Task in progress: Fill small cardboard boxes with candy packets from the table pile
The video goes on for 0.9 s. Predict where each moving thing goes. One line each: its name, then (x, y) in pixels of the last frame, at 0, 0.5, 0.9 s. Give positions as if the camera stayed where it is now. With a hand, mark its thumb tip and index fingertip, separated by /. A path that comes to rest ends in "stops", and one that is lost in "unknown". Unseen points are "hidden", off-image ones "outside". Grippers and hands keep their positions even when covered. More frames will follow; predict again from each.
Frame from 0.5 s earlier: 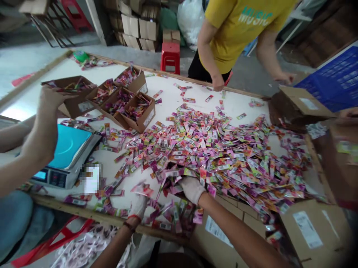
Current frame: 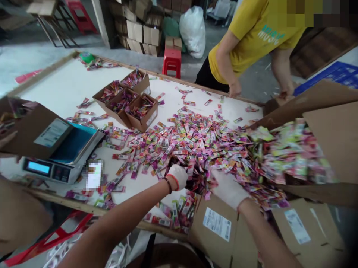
left hand: (187, 181)/(187, 182) (163, 179)/(164, 179) (168, 176)/(168, 175)
right hand: (214, 186)/(210, 173) (196, 172)/(194, 163) (191, 173)/(192, 172)

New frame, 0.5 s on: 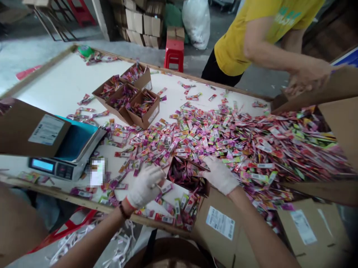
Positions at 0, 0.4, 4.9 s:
small brown cardboard box: (189, 177) (187, 178) (119, 177)
right hand: (199, 172)/(197, 162) (194, 172)/(195, 171) unknown

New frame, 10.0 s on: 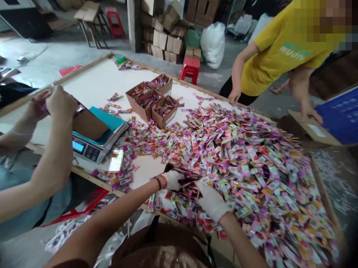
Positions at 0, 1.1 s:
left hand: (180, 185)/(184, 181) (153, 168)/(153, 167)
right hand: (202, 195)/(196, 183) (200, 177)/(200, 179)

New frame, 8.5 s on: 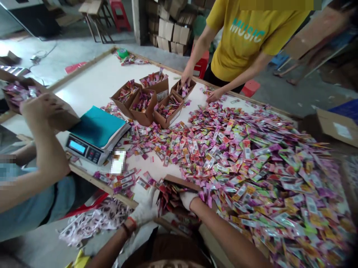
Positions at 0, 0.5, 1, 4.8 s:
small brown cardboard box: (176, 195) (184, 198) (184, 197) (157, 196)
small brown cardboard box: hidden (233, 263) (233, 263) outside
left hand: (167, 205)/(163, 188) (191, 201)/(194, 197) (179, 203)/(180, 200) (240, 236)/(226, 219)

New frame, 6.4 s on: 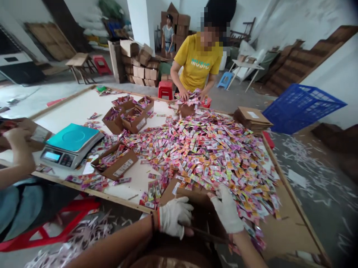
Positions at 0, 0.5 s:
left hand: (194, 235)/(189, 234) (188, 208)/(192, 191)
right hand: (214, 193)/(216, 189) (217, 220)/(217, 211)

